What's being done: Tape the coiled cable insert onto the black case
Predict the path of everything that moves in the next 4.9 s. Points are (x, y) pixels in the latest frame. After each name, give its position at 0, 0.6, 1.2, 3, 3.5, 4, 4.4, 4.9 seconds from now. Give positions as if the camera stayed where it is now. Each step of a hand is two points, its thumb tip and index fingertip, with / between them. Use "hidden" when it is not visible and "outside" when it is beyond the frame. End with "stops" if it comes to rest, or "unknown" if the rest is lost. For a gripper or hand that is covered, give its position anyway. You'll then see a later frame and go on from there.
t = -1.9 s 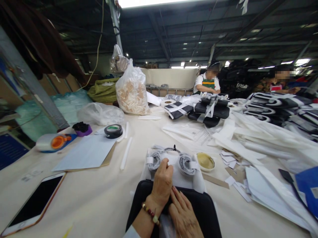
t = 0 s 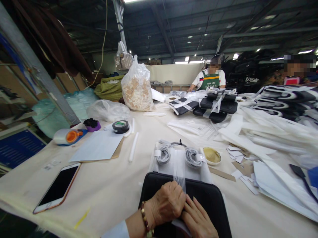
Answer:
translucent plastic strap: (179, 175) (180, 177) (181, 179) (181, 186) stops
left hand: (183, 198)/(182, 203) (183, 206)/(182, 210) (183, 208)/(185, 209) outside/(182, 201) outside/(181, 200) (180, 235)/(182, 201) (177, 220)/(181, 207) (177, 226)/(179, 210)
right hand: (180, 222)/(179, 213) (186, 225)/(187, 206) (188, 219)/(186, 193) unknown

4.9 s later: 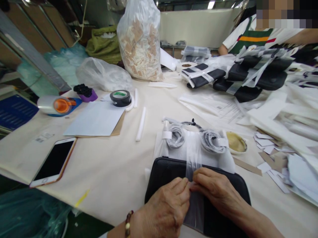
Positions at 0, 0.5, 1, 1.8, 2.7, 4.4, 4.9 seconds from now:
left hand: (187, 215)/(190, 199) (185, 210)/(190, 204) (184, 208)/(185, 212) (191, 211)/(191, 208) (189, 211)/(198, 194) unknown
right hand: (191, 185)/(198, 191) (189, 184)/(198, 191) (189, 182)/(195, 189) (195, 182)/(191, 182) (194, 176)/(196, 178) unknown

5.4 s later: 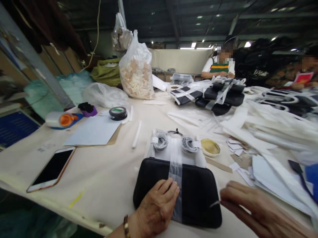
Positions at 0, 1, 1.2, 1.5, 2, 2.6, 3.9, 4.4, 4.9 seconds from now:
clear tape piece: (293, 217) (178, 176) (177, 176) (178, 176) (177, 177) hidden hidden hidden hidden
clear tape piece: hidden hidden hidden hidden hidden hidden hidden outside (205, 196)

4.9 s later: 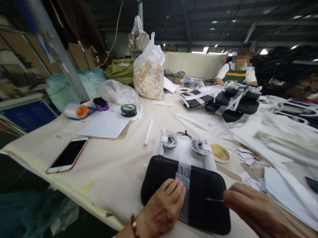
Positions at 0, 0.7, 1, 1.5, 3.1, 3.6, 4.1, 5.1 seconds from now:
black zip case: (185, 193) (185, 193) (185, 193) (185, 193) (185, 189) (184, 198) (183, 209) (183, 209)
bagged coiled cable insert: (185, 148) (185, 148) (185, 148) (185, 148) (186, 150) (187, 159) (189, 168) (189, 169)
translucent plastic strap: (184, 176) (186, 184) (186, 184) (186, 184) (184, 185) (186, 194) (189, 207) (189, 207)
clear tape piece: (215, 200) (181, 177) (181, 177) (181, 176) hidden hidden hidden hidden
left hand: (182, 204)/(188, 192) (184, 209)/(189, 196) (183, 207)/(188, 193) (184, 206)/(187, 195) (157, 168)/(152, 157) (147, 172)/(150, 170) unknown
right hand: (220, 200)/(226, 213) (185, 174)/(187, 179) (184, 171)/(186, 176) (185, 173)/(186, 174) (214, 204)/(214, 186) unknown

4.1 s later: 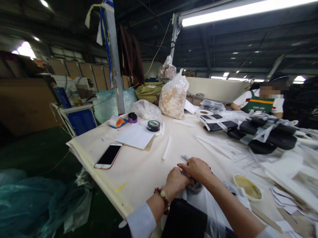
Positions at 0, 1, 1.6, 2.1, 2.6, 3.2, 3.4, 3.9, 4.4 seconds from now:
bagged coiled cable insert: (211, 194) (212, 195) (210, 198) (212, 197) (202, 192) (199, 192) stops
right hand: (181, 163)/(187, 168) (187, 165)/(186, 167) (183, 161)/(187, 165) (254, 191)/(252, 201) (226, 179)/(235, 195) (225, 180)/(231, 188) (224, 181)/(229, 188) (222, 180)/(227, 186) (224, 180)/(228, 185)

